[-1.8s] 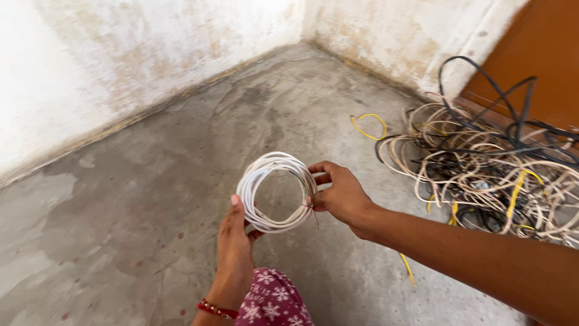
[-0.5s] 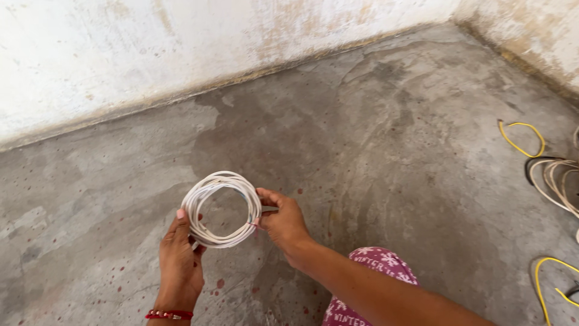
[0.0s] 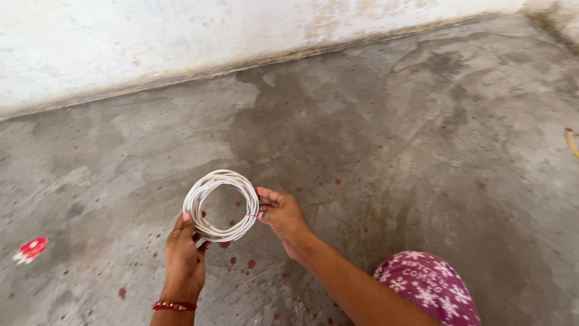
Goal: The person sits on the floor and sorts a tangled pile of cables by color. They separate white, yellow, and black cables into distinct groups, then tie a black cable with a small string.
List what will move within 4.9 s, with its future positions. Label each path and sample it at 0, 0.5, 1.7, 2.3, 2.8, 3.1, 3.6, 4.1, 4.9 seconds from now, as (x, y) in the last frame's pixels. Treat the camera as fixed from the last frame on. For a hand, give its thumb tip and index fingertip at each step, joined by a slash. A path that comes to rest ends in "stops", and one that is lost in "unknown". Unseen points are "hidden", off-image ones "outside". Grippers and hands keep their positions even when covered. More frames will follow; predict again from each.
coiled white cable: (221, 206) (204, 221) (206, 222) (206, 222) (206, 222) (206, 222) hidden hidden hidden
left hand: (187, 213)/(199, 208) (175, 230)/(179, 220) (196, 232)/(166, 220) (290, 205)/(266, 183) (384, 196)/(365, 168) (458, 206)/(441, 173) (567, 244)/(556, 206) outside outside
right hand: (260, 215)/(254, 191) (247, 245)/(234, 215) (257, 248)/(254, 218) (328, 228)/(324, 197) (420, 222)/(418, 187) (484, 237)/(480, 198) outside outside outside

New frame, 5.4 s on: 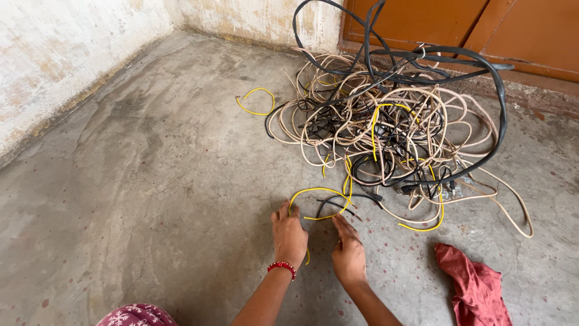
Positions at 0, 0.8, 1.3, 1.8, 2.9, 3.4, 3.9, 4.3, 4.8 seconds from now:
long yellow wire piece: (299, 193) (263, 197) (241, 215) (230, 220) (236, 208) (233, 204) stops
medium yellow wire piece: (346, 205) (346, 205) (346, 205) (346, 205) (346, 205) (346, 205) (345, 197) (343, 199) (311, 218)
left hand: (296, 225)/(296, 207) (263, 228)/(260, 206) (228, 240)/(237, 221) (210, 226)/(219, 211) (240, 236)/(224, 206) (241, 240)/(223, 207) (263, 245)/(250, 209) (269, 247)/(257, 214) (264, 239)/(261, 217)
right hand: (344, 244)/(335, 217) (315, 238)/(310, 214) (264, 241)/(267, 216) (249, 251)/(260, 216) (246, 255)/(259, 220) (260, 249)/(274, 215) (309, 226)/(310, 211) (308, 223)/(309, 216) (266, 222)/(268, 215)

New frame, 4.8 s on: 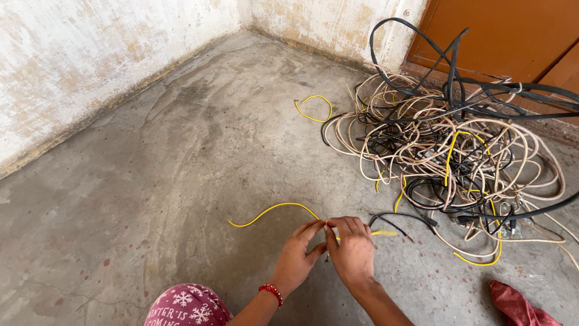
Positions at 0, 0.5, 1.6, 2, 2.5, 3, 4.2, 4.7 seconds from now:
medium yellow wire piece: (376, 233) (316, 238) (303, 211) (300, 207) (301, 208) (307, 211) stops
left hand: (326, 245)/(324, 223) (294, 214)/(297, 211) (265, 205)/(263, 202) (266, 211)/(269, 203) (268, 216)/(272, 206) (304, 231)/(307, 221) (384, 255)/(381, 232) (377, 252)/(370, 224)
right hand: (329, 229)/(331, 222) (322, 244)/(327, 229) (316, 215)/(320, 214) (318, 214)/(322, 212) (321, 222)/(324, 219) (353, 233)/(355, 229) (404, 235)/(409, 229) (397, 233)/(400, 230)

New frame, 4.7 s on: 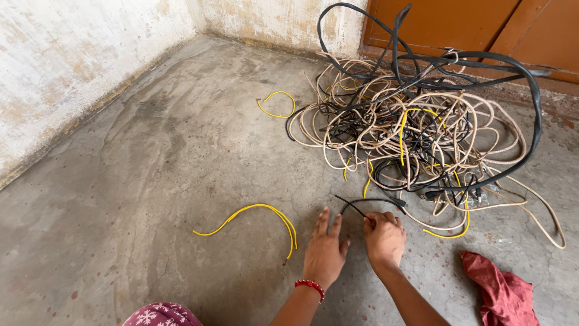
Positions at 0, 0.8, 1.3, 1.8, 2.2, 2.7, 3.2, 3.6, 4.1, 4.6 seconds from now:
short black wire piece: (354, 206) (281, 180) (261, 172) (250, 162) (247, 158) stops
curved black wire piece: (366, 199) (366, 199) (366, 199) (366, 199) (366, 199) (366, 199) (366, 199) (366, 199) (366, 199) (355, 200)
left hand: (347, 242)/(337, 215) (259, 204)/(255, 185) (245, 182)/(238, 167) (239, 172)/(232, 158) (237, 176)/(226, 161) (237, 177)/(226, 162) (247, 181)/(239, 167) (263, 187)/(258, 171) (284, 194)/(281, 178) (291, 196)/(290, 182)
right hand: (366, 219)/(370, 216) (290, 189)/(293, 186) (264, 175)/(267, 173) (253, 161)/(254, 158) (248, 156)/(250, 153) (249, 161)/(253, 148) (258, 172)/(261, 159) (273, 178)/(277, 167) (313, 186)/(311, 178) (358, 204)/(347, 191)

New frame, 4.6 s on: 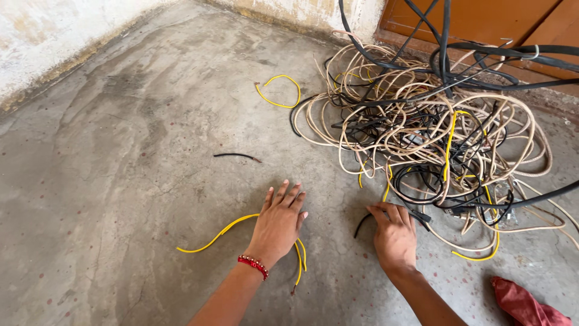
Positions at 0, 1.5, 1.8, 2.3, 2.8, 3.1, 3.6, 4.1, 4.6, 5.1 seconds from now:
curved black wire piece: (373, 214) (292, 174) (269, 170) (242, 153) (233, 151) (233, 150) (242, 152) stops
left hand: (305, 213)/(302, 193) (273, 183)/(272, 178) (243, 174)/(244, 172) (222, 170)/(212, 149) (218, 170)/(210, 153) (222, 174)/(214, 156) (239, 180)/(235, 165) (266, 189)/(262, 175) (283, 198)/(278, 182) (298, 206)/(293, 187)
right hand: (383, 223)/(370, 207) (296, 175)/(290, 169) (274, 174)/(274, 168) (246, 157)/(245, 152) (233, 148)/(233, 146) (234, 148)/(233, 145) (266, 156)/(266, 153) (297, 172)/(297, 167) (321, 186)/(322, 179) (346, 189)/(349, 179)

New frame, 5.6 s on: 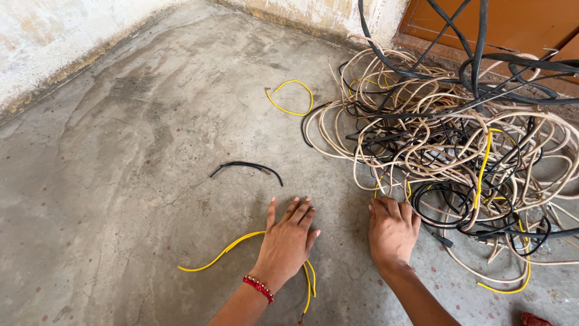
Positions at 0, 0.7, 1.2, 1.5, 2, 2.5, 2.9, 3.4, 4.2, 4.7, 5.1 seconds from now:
short yellow wire piece: (376, 188) (371, 194) (349, 204) (336, 207) (317, 211) (306, 220) (288, 223) (290, 241) stops
bent yellow wire piece: (409, 190) (409, 190) (409, 190) (409, 190) (409, 190) (409, 190) (409, 190) (409, 190) (409, 190) (409, 190) (404, 202)
left hand: (316, 232)/(312, 211) (315, 228)/(313, 208) (314, 229)/(319, 208) (314, 230)/(319, 209) (307, 226)/(312, 206) (296, 221)/(299, 218) (272, 223)/(282, 218) (279, 238)/(286, 236) (287, 225)/(292, 214) (297, 226)/(301, 215) (297, 226)/(301, 215)
right hand: (371, 208)/(375, 200) (373, 209)/(374, 202) (350, 221)/(353, 212) (344, 223)/(348, 212) (328, 228)/(334, 212) (322, 228)/(326, 213) (323, 232)/(326, 219) (327, 235)/(331, 225) (367, 231)/(380, 224) (394, 220)/(410, 217) (403, 220)/(407, 222)

